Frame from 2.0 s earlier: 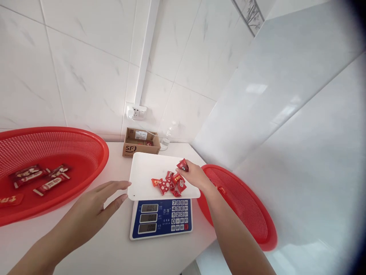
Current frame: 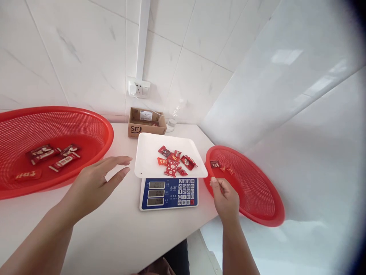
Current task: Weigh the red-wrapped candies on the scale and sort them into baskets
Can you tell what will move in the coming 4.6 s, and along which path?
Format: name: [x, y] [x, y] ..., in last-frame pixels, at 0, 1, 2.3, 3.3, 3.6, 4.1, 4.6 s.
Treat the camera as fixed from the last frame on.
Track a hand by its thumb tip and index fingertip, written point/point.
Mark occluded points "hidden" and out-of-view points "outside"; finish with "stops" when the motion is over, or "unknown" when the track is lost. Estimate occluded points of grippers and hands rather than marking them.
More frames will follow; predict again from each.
red candy with round white label: [188, 162] [188, 162] [188, 162] [194, 161] [194, 163] [193, 175] [153, 191]
left hand: [128, 167]/[128, 161] [127, 170]/[127, 163] [126, 172]/[127, 162] [127, 171]/[128, 162] [127, 171]/[128, 162] [137, 178]/[139, 167] [147, 191]/[150, 195]
right hand: [212, 176]/[211, 188] [233, 187]/[220, 192] [195, 165]/[191, 162] [202, 164]/[198, 166] [202, 164]/[199, 167] [190, 172]/[186, 173] [163, 192]/[156, 194]

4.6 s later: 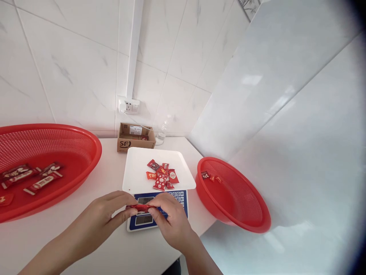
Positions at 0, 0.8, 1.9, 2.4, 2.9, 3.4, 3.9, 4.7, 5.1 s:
red candy with round white label: [141, 207] [144, 208] [145, 206] [144, 214] [145, 218] [144, 215] [144, 209] [145, 212] [127, 188]
left hand: [135, 208]/[138, 212] [138, 208]/[140, 209] [144, 208]/[144, 203] [142, 206]/[129, 223] [143, 209]/[127, 226] [142, 208]/[127, 224] [144, 213]/[133, 225] [143, 213]/[133, 229] [125, 194]/[116, 209]
right hand: [150, 208]/[144, 210] [146, 211]/[147, 216] [153, 200]/[154, 212] [149, 205]/[152, 215] [148, 204]/[156, 220] [153, 201]/[154, 216] [145, 209]/[147, 217] [155, 204]/[159, 221] [171, 187]/[168, 181]

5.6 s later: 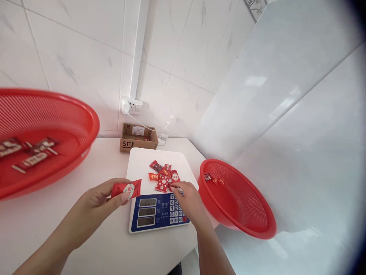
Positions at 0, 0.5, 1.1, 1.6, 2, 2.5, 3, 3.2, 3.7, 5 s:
red candy with round white label: [128, 189] [126, 193] [130, 193] [136, 196] [139, 200] [143, 225] [137, 204] [129, 196] [128, 195] [126, 193]
small red candy: [171, 187] [172, 185] [173, 185] [164, 196] [144, 207] [149, 212] [159, 196] [175, 183] [170, 183] [173, 187]
left hand: [130, 193]/[135, 185] [128, 183]/[125, 179] [129, 187]/[138, 191] [145, 202]/[148, 196] [149, 208]/[149, 223] [150, 216]/[146, 234] [142, 201]/[137, 221] [133, 192]/[131, 206] [133, 193]/[131, 205] [126, 188]/[130, 182]
right hand: [174, 187]/[169, 186] [177, 187]/[171, 190] [177, 185]/[172, 190] [170, 184]/[168, 190] [149, 202]/[148, 201] [150, 210]/[155, 222] [162, 193]/[163, 205] [180, 182]/[176, 182] [170, 185]/[168, 185] [179, 171]/[175, 167]

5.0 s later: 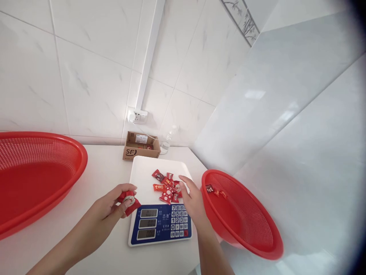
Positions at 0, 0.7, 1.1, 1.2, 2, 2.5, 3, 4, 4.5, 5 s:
red candy with round white label: [129, 202] [139, 257] [162, 208] [172, 194] [162, 178] [160, 179] [158, 181] [158, 185] stops
left hand: [131, 196]/[133, 191] [136, 241]/[133, 253] [139, 211]/[144, 205] [137, 207]/[140, 198] [136, 207]/[141, 199] [135, 207]/[140, 199] [137, 211]/[144, 205] [136, 208]/[142, 204] [138, 211]/[143, 207] [134, 208]/[139, 201]
right hand: [182, 181]/[177, 176] [129, 266]/[128, 272] [164, 211]/[160, 214] [178, 195]/[174, 194] [170, 179]/[165, 178] [169, 179]/[161, 177] [167, 179]/[160, 177] [184, 186]/[177, 184] [176, 195]/[170, 187] [179, 195]/[173, 192]

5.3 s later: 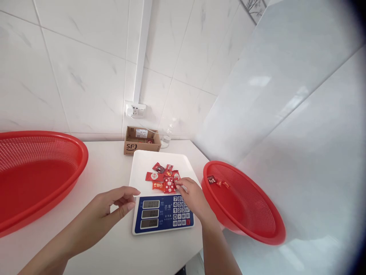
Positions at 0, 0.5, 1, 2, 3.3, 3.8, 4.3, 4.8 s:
right hand: [178, 185]/[173, 184] [172, 188]/[168, 180] [151, 191]/[151, 176] [155, 173]/[154, 171] [165, 168]/[160, 171] [168, 172]/[163, 173] [170, 171]/[162, 172] [172, 172]/[165, 169]

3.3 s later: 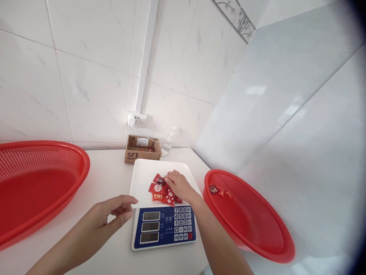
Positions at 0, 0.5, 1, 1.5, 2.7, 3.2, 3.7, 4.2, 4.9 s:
left hand: [131, 210]/[136, 203] [131, 211]/[137, 204] [130, 211]/[135, 205] [130, 210]/[135, 204] [129, 209]/[132, 203] [132, 211]/[134, 204] [131, 210]/[134, 204] [132, 214]/[137, 204] [125, 205]/[126, 199]
right hand: [166, 178]/[161, 181] [169, 182]/[164, 183] [172, 180]/[163, 182] [174, 182]/[166, 179] [200, 199]/[196, 193] [179, 222]/[176, 211] [163, 216]/[165, 198] [151, 191]/[152, 180] [202, 194]/[199, 189]

